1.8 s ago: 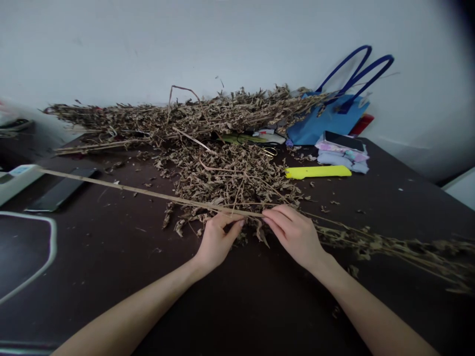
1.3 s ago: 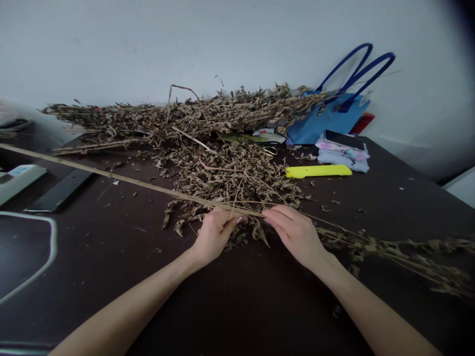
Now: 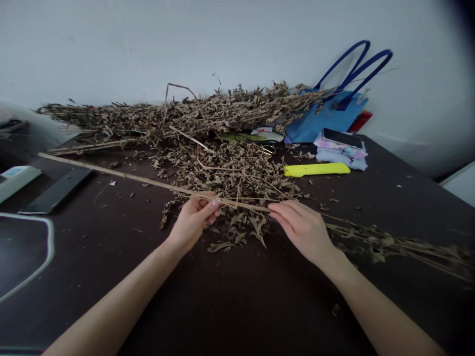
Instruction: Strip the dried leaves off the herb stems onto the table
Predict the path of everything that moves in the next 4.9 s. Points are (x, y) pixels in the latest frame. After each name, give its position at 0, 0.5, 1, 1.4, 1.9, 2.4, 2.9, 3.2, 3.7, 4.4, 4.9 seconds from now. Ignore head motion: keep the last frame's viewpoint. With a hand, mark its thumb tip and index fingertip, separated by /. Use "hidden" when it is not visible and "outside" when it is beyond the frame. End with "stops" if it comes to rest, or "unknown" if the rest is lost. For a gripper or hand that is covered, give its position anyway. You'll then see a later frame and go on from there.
left hand: (220, 202)/(220, 198) (214, 199)/(214, 198) (212, 196)/(212, 199) (214, 197)/(214, 200) (214, 197)/(215, 199) (225, 207)/(223, 211) (227, 207)/(223, 200) (227, 204)/(223, 206) (231, 213)/(227, 215) (225, 206)/(227, 210) (227, 208)/(229, 207)
right hand: (275, 214)/(267, 210) (274, 219)/(264, 213) (252, 240)/(244, 238) (256, 227)/(248, 222) (268, 209)/(264, 203) (271, 207)/(269, 208) (268, 210)/(265, 211) (266, 213)/(261, 214) (269, 210)/(265, 210) (266, 215)/(263, 215) (262, 221)/(255, 218)

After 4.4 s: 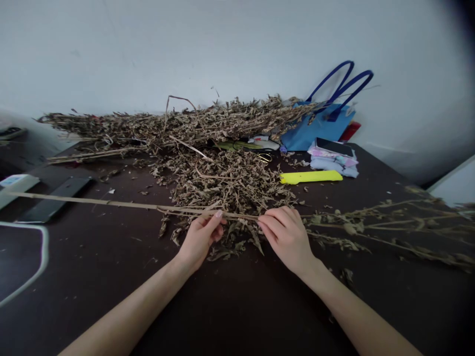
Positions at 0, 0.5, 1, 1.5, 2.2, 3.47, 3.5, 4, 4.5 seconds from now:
left hand: (224, 214)/(225, 218) (225, 217)/(228, 215) (226, 217)/(230, 215) (222, 214)/(225, 212) (223, 215)/(223, 210) (225, 218)/(225, 211) (224, 217)/(225, 212) (223, 218)/(219, 224) (222, 220)/(217, 226)
right hand: (263, 223)/(260, 223) (259, 229)/(252, 226) (253, 231)/(247, 231) (252, 241)/(246, 241) (259, 246)/(252, 240) (281, 221)/(276, 210) (280, 222)/(275, 211) (279, 219)/(274, 209) (278, 219)/(274, 209)

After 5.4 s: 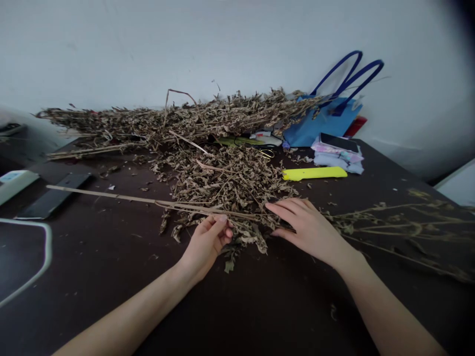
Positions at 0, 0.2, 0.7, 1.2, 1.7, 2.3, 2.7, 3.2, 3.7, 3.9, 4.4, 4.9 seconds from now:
long branched dried herb stem: (246, 216) (246, 217) (248, 220) (250, 221) (248, 226) stops
left hand: (228, 217)/(226, 222) (229, 219)/(229, 222) (229, 219)/(226, 223) (236, 225)/(229, 221) (235, 227)/(231, 222) (236, 231)/(234, 225) (237, 230)/(235, 226) (232, 231)/(229, 246) (234, 231)/(238, 229) (234, 229)/(235, 231) (227, 221)/(226, 225) (217, 214)/(217, 217)
right hand: (274, 230)/(267, 207) (273, 237)/(264, 212) (258, 250)/(252, 227) (258, 240)/(249, 233) (257, 239)/(247, 232) (258, 238)/(248, 231) (257, 240)/(248, 232) (260, 236)/(251, 233) (257, 240)/(248, 240) (255, 244)/(248, 241) (256, 242)/(248, 238) (257, 238)/(251, 234)

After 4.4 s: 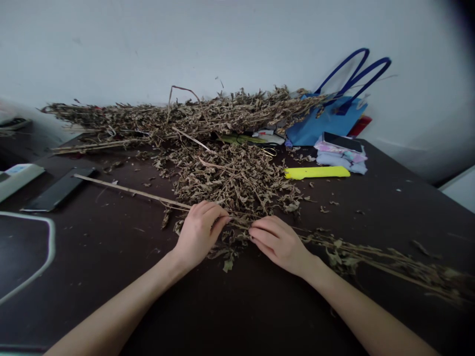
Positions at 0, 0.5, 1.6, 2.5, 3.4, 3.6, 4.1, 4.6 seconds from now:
long branched dried herb stem: (249, 225) (250, 224) (249, 226) (248, 228) (247, 229) (247, 230) (247, 232) (247, 236)
left hand: (228, 217)/(228, 221) (219, 210)/(219, 213) (231, 223)/(231, 226) (239, 234)/(242, 227) (237, 230)/(243, 228) (237, 230)/(242, 228) (239, 231)/(241, 232) (240, 236)/(244, 235)

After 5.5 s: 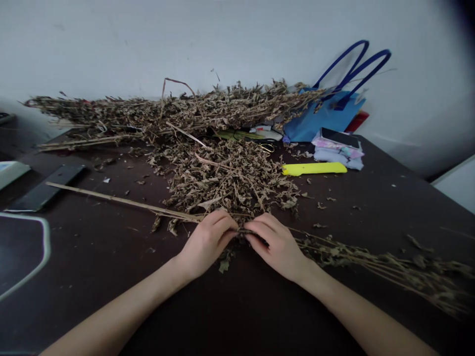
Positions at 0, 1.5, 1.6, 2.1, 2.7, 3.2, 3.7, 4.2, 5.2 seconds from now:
right hand: (252, 235)/(244, 231) (254, 231)/(250, 227) (254, 231)/(251, 229) (254, 230)/(250, 233) (254, 234)/(248, 237) (253, 230)/(250, 232) (255, 227)/(253, 235) (269, 214)/(262, 216) (253, 240)/(245, 230)

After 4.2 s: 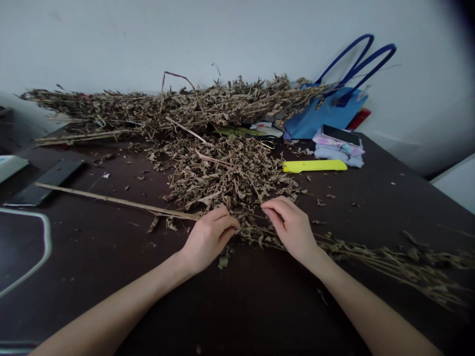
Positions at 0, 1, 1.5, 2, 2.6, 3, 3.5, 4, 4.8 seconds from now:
left hand: (234, 228)/(239, 231) (235, 227)/(239, 220) (235, 228)/(238, 222) (235, 228)/(238, 227) (237, 228)/(240, 232) (237, 229)/(240, 235) (236, 227)/(240, 233) (236, 228)/(241, 233) (239, 231)/(244, 237)
right hand: (270, 210)/(262, 211) (253, 235)/(245, 225) (252, 234)/(250, 230) (252, 233)/(251, 230) (254, 228)/(251, 233) (255, 231)/(251, 236) (275, 206)/(265, 198) (255, 231)/(250, 235) (253, 228)/(252, 236)

